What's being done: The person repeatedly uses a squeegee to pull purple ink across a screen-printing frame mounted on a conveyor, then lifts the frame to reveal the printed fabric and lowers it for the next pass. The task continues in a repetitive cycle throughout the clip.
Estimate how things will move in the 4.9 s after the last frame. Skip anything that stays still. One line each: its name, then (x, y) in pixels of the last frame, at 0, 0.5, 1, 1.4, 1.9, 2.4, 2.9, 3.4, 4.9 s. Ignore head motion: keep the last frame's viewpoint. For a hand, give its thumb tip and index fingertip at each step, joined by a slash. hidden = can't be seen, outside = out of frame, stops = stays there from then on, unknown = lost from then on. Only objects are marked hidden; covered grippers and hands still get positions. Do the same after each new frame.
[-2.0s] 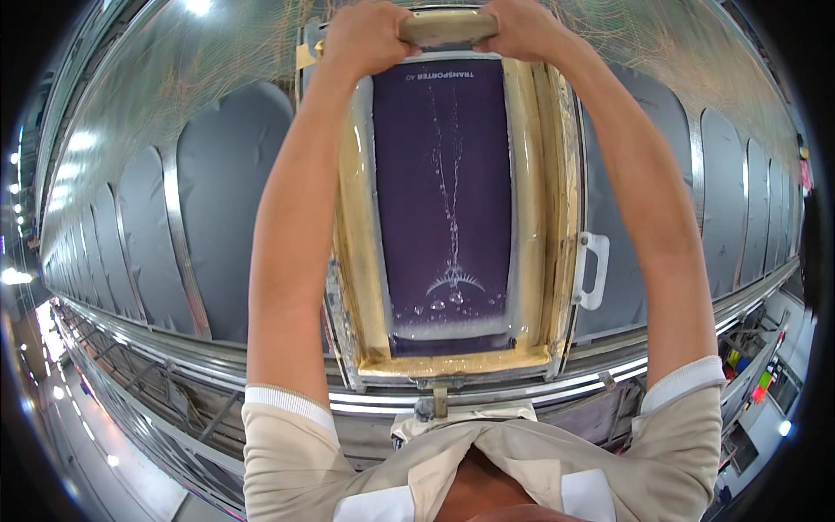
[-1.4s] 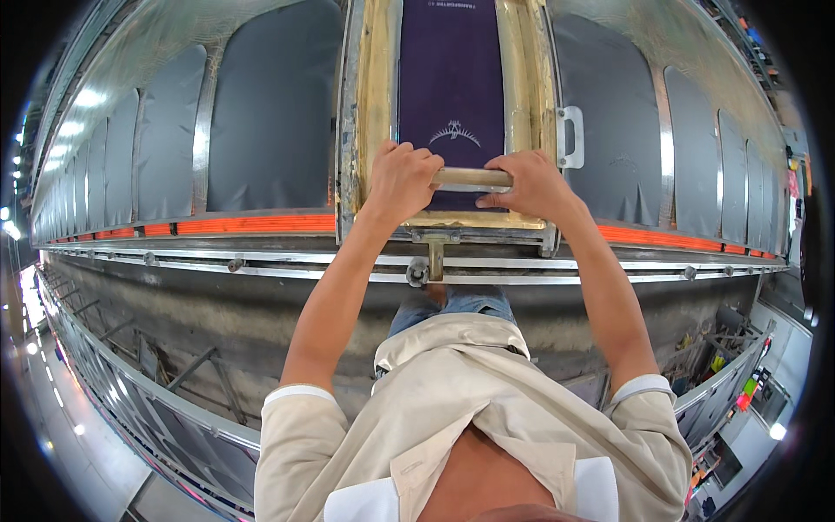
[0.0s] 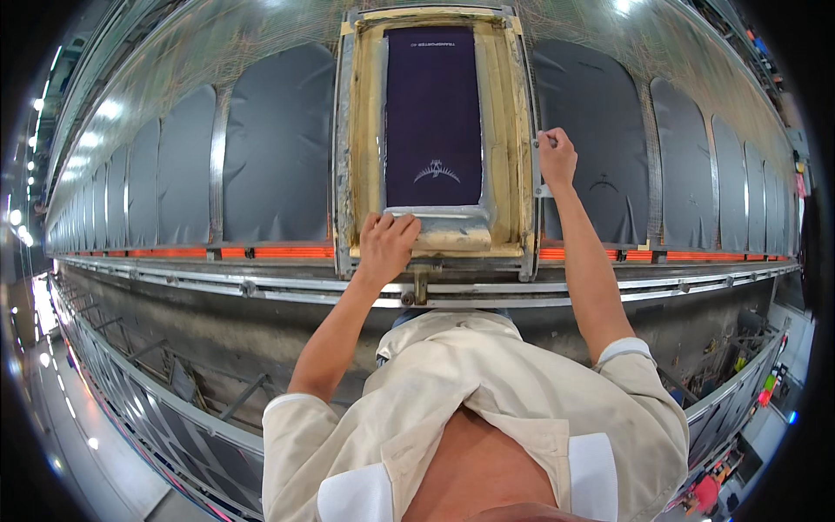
wooden-handled squeegee: (438, 238) (437, 38) (438, 36) (448, 195) (438, 65) (435, 25) (446, 206) (445, 224) (281, 63)
screen-printing frame with purple mesh: (434, 128) (431, 133) (431, 133) (431, 133) (431, 133) (431, 133) (431, 133) (432, 133) (287, 144)
left hand: (403, 240)/(414, 227) (404, 49)/(406, 37) (412, 48)/(410, 38) (416, 202)/(417, 191) (411, 77)/(405, 65) (411, 37)/(409, 25) (418, 209)/(416, 197) (410, 229)/(415, 217) (270, 77)/(264, 72)
right hand: (541, 132)/(545, 139) (464, 39)/(469, 23) (465, 49)/(474, 39) (476, 204)/(480, 194) (467, 76)/(475, 66) (462, 37)/(469, 29) (472, 213)/(481, 197) (544, 135)/(552, 138) (293, 66)/(306, 45)

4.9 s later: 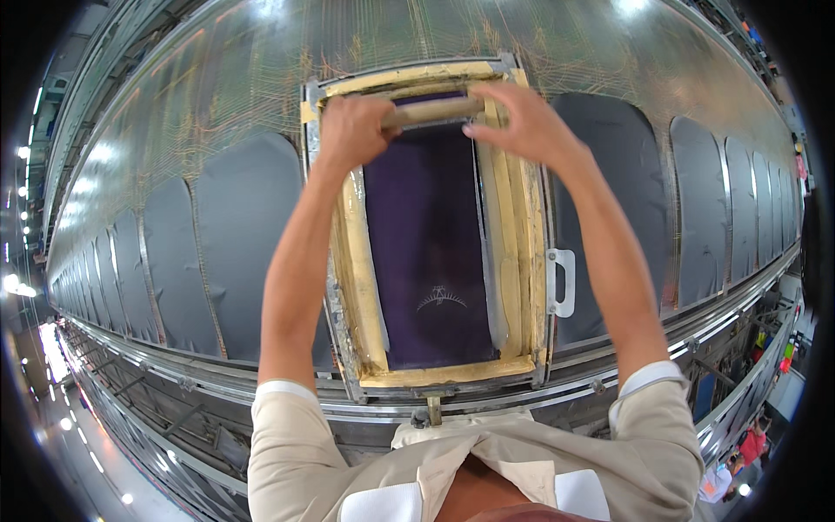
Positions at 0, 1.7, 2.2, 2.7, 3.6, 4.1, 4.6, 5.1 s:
wooden-handled squeegee: (428, 112) (416, 71) (427, 144) (451, 339) (291, 350) (291, 356) (258, 136) (265, 156)
screen-printing frame with purple mesh: (429, 224) (429, 224) (429, 224) (429, 224) (272, 245) (281, 244) stops
left hand: (397, 128)/(387, 119) (390, 94)/(386, 75) (402, 161)/(396, 148) (425, 343)/(425, 336) (274, 358)/(268, 349) (267, 355)/(269, 347) (242, 153)/(234, 144) (248, 177)/(243, 163)
right hand: (472, 127)/(478, 93) (449, 88)/(451, 72) (464, 155)/(466, 142) (488, 316)/(500, 285) (374, 242)/(385, 245) (381, 247)/(394, 248) (280, 144)/(287, 119) (293, 163)/(297, 150)

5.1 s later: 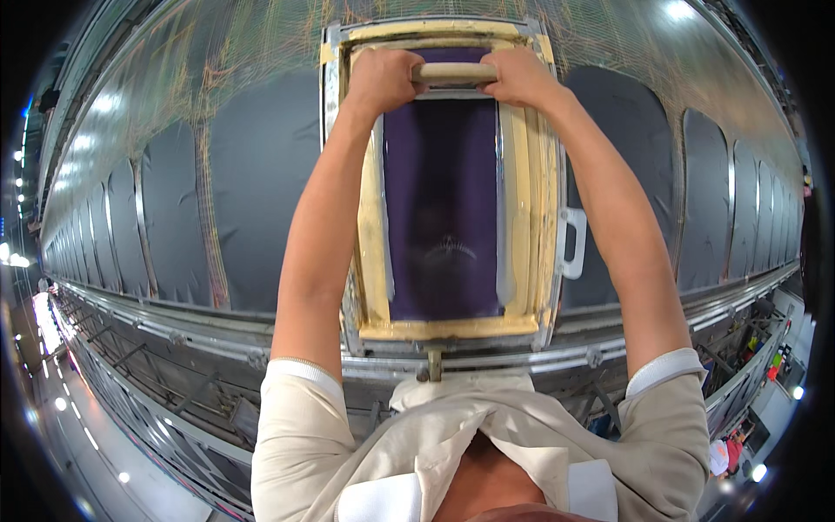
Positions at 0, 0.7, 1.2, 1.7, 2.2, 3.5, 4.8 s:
wooden-handled squeegee: (449, 74) (461, 238) (450, 30) (459, 133) (458, 297) (290, 293) (292, 271)
screen-printing frame with purple mesh: (444, 179) (444, 179) (444, 179) (444, 179) (444, 179) (283, 190) (273, 204)
left hand: (423, 91)/(417, 75) (426, 244)/(426, 232) (420, 48)/(414, 31) (428, 146)/(422, 134) (420, 299)/(424, 290) (264, 289)/(267, 279) (273, 275)/(269, 264)
right hand: (484, 91)/(486, 80) (496, 244)/(495, 231) (480, 51)/(481, 32) (492, 149)/(492, 138) (530, 237)/(543, 215) (400, 193)/(413, 190) (320, 272)/(315, 261)

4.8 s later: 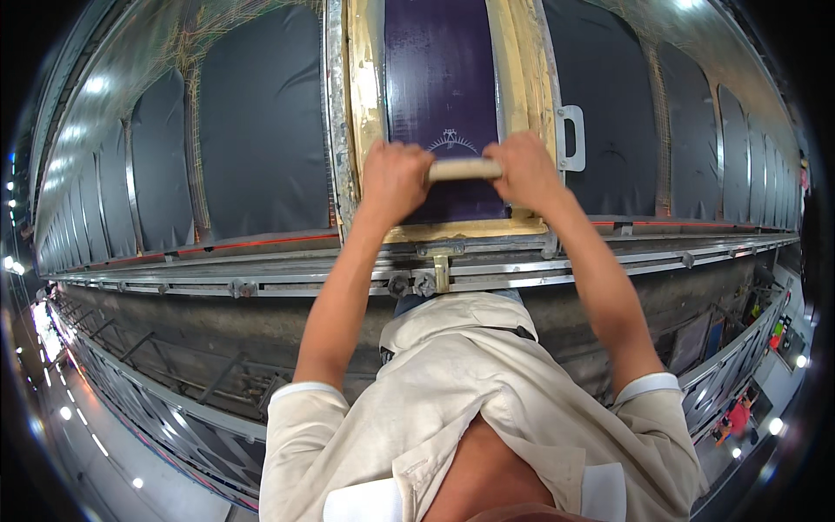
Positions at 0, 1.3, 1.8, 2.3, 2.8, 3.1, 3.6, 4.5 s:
wooden-handled squeegee: (458, 170) (453, 67) (461, 191) (400, 202) (268, 222) (283, 251) (262, 41) (276, 145)
screen-printing frame with purple mesh: (444, 95) (444, 95) (444, 95) (392, 80) (269, 110) (277, 112) (278, 120) (278, 120)
left hand: (428, 176)/(427, 161) (427, 80)/(422, 65) (425, 201)/(428, 187) (362, 217)/(366, 190) (246, 240)/(245, 222) (255, 255)/(260, 237) (241, 62)/(243, 45) (257, 158)/(254, 147)
right hand: (493, 170)/(490, 158) (483, 78)/(484, 68) (560, 96)/(568, 98) (542, 78)/(547, 81) (375, 94)/(384, 98) (381, 100)/(389, 101) (276, 44)/(287, 23) (303, 149)/(305, 136)

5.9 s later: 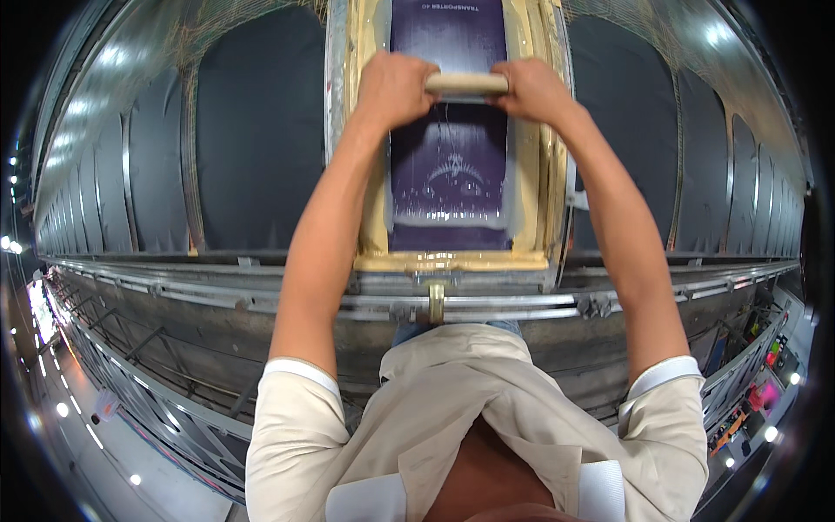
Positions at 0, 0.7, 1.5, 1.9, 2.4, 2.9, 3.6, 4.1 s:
wooden-handled squeegee: (462, 85) (461, 225) (267, 260) (255, 129) (263, 3) (262, 131) (259, 35) (268, 12)
screen-printing frame with purple mesh: (450, 114) (450, 110) (267, 125) (277, 128) stops
left hand: (436, 99)/(434, 81) (424, 234)/(431, 217) (245, 267)/(246, 250) (229, 142)/(235, 122) (243, 26)/(245, 10) (240, 146)/(239, 134) (237, 57)/(236, 37) (247, 33)/(247, 14)
right hand: (492, 101)/(494, 85) (584, 125)/(588, 129) (374, 106)/(386, 108) (359, 105)/(376, 97) (287, 7)/outside (291, 136)/(294, 122) (288, 42)/(297, 26) (297, 14)/(303, 3)

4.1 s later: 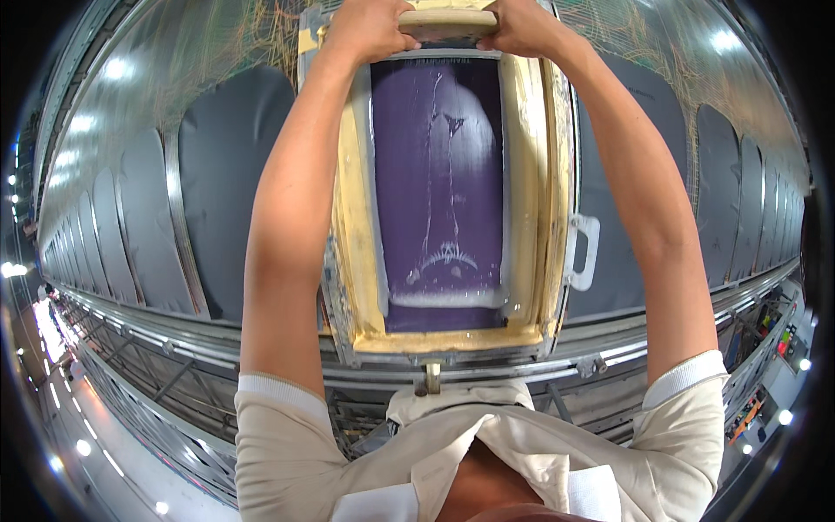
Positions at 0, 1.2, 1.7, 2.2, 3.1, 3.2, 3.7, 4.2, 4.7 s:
wooden-handled squeegee: (445, 23) (405, 303) (273, 336) (238, 157) (257, 276) (265, 279) (250, 278) (197, 268) (219, 228)
screen-printing frame with purple mesh: (441, 187) (386, 168) (252, 196) stops
left hand: (411, 42)/(407, 15) (364, 311)/(372, 296) (252, 339)/(250, 327) (210, 170)/(216, 157) (240, 255)/(256, 260) (249, 258)/(265, 264) (229, 266)/(241, 261) (205, 280)/(198, 274) (224, 258)/(216, 250)
right hand: (489, 41)/(491, 27) (559, 184)/(561, 183) (364, 191)/(375, 190) (419, 287)/(432, 269) (444, 331)/(451, 325) (444, 331)/(450, 325) (437, 331)/(441, 324) (431, 329)/(433, 324) (439, 328)/(441, 323)

